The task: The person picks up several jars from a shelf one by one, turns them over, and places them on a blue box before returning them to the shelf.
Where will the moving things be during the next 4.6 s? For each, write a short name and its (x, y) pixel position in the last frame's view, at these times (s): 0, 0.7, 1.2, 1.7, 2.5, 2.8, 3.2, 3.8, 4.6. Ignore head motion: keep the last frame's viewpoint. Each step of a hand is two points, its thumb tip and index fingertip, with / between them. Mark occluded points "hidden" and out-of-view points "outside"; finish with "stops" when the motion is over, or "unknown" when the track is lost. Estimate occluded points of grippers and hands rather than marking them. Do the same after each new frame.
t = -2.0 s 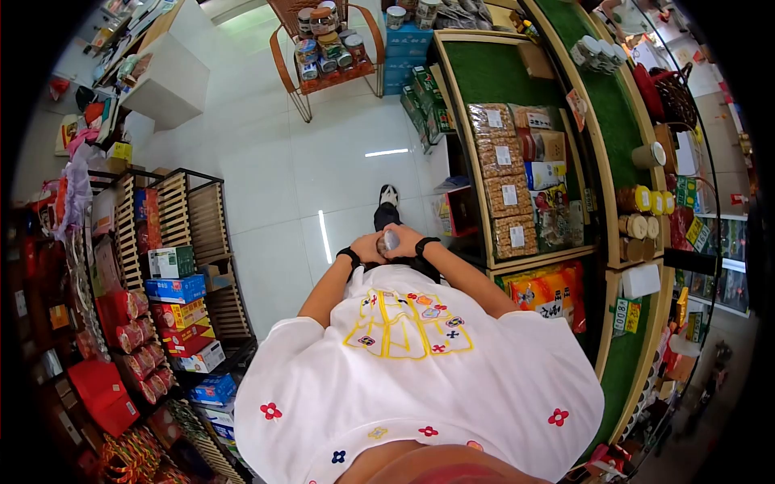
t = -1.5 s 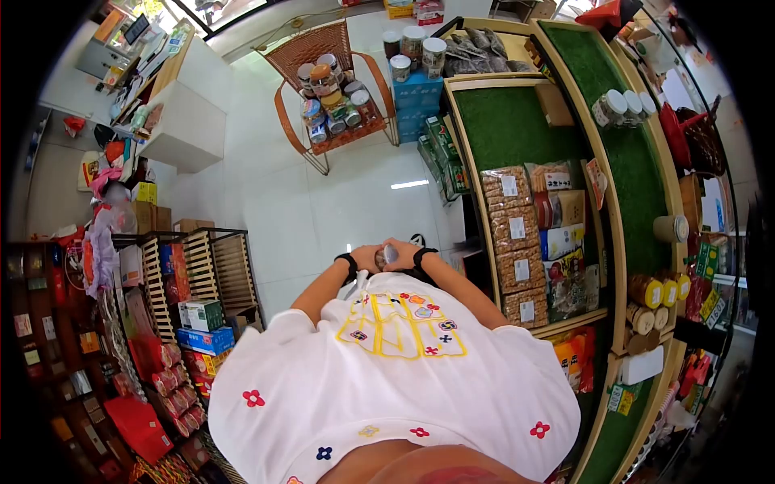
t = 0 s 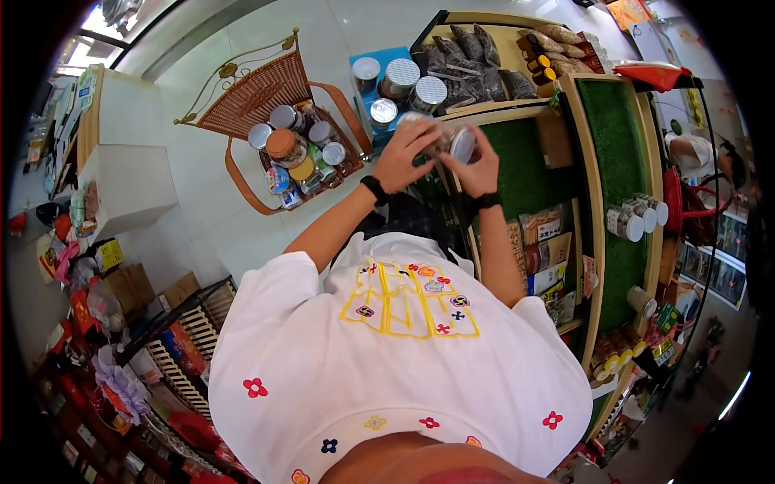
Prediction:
clear jar with silver base: (441, 138) (419, 24) (410, 50) (408, 59) (412, 60) (412, 60) (412, 60) hidden hidden
left hand: (432, 156)/(441, 129) (416, 53)/(408, 31) (374, 66)/(372, 60) (367, 74)/(359, 69) (365, 118)/(370, 116) (384, 160)/(392, 159) (335, 201)/(336, 195) (422, 257)/(419, 255) (386, 302)/(377, 301)
right hand: (445, 154)/(465, 126) (417, 31)/(422, 10) (408, 59)/(406, 41) (410, 62)/(416, 48) (477, 134)/(480, 131) (448, 196)/(453, 192) (421, 284)/(425, 282) (400, 347)/(398, 346) (419, 339)/(419, 337)

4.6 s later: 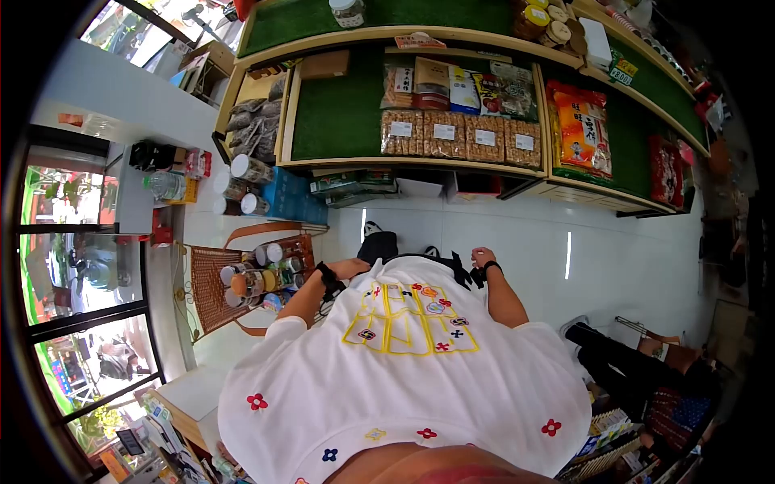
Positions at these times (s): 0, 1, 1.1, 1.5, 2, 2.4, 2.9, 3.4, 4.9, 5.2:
left hand: (369, 264)/(371, 272) (366, 248)/(364, 254) (366, 249)/(364, 254) (366, 251)/(364, 256) (366, 250)/(364, 255) (366, 249)/(364, 255) (366, 250)/(365, 255) (366, 248)/(365, 253) (366, 245)/(365, 250) (364, 241)/(363, 245)
right hand: (471, 250)/(471, 250) (477, 265)/(477, 266) stops

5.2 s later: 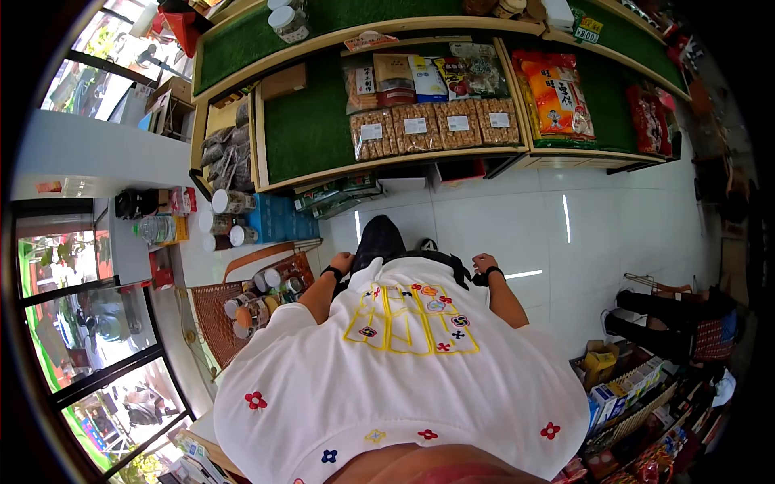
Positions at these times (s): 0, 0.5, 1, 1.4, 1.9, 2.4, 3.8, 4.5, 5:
clear jar with white lid: (288, 24) (288, 24) (288, 24) (291, 24) (292, 32) (317, 51) (449, 264) (448, 291) (444, 293)
left hand: (355, 252)/(355, 256) (348, 203)/(346, 208) (289, 56)/(281, 53) (304, 21)/(273, 21) (297, 31)/(278, 26) (324, 47)/(301, 34) (465, 278)/(454, 264) (465, 301)/(451, 290) (458, 302)/(442, 292)
right hand: (472, 256)/(473, 257) (455, 241)/(458, 243) (414, 180)/(417, 182) (361, 98)/(370, 92) (282, 33)/(289, 9) (319, 58)/(313, 31) (446, 275)/(438, 254) (441, 296)/(433, 281) (439, 302)/(429, 286)

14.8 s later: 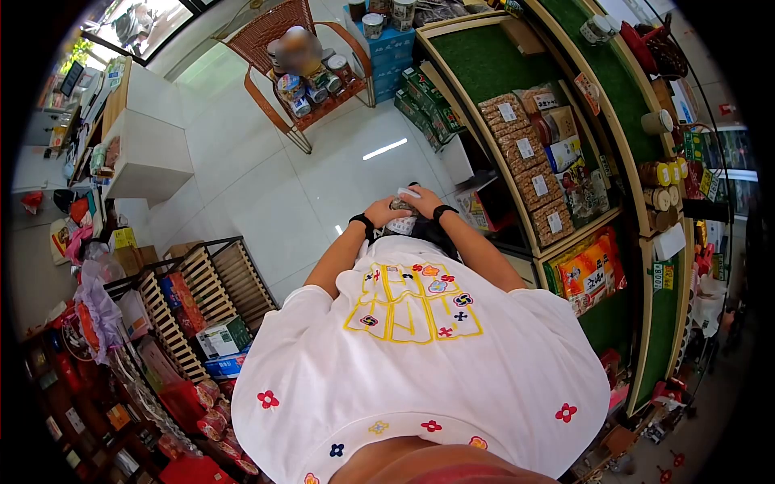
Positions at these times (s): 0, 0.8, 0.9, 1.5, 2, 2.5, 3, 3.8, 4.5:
clear jar with white lid: (404, 200) (402, 200) (401, 200) (400, 201) (399, 201) (416, 192) (416, 134) (406, 68) (394, 18)
right hand: (402, 193)/(408, 186) (399, 193)/(407, 185) (399, 193)/(406, 185) (397, 194)/(404, 186) (397, 193)/(405, 186) (414, 183)/(421, 181) (415, 124)/(421, 127) (402, 62)/(410, 68) (397, 23)/(394, 10)

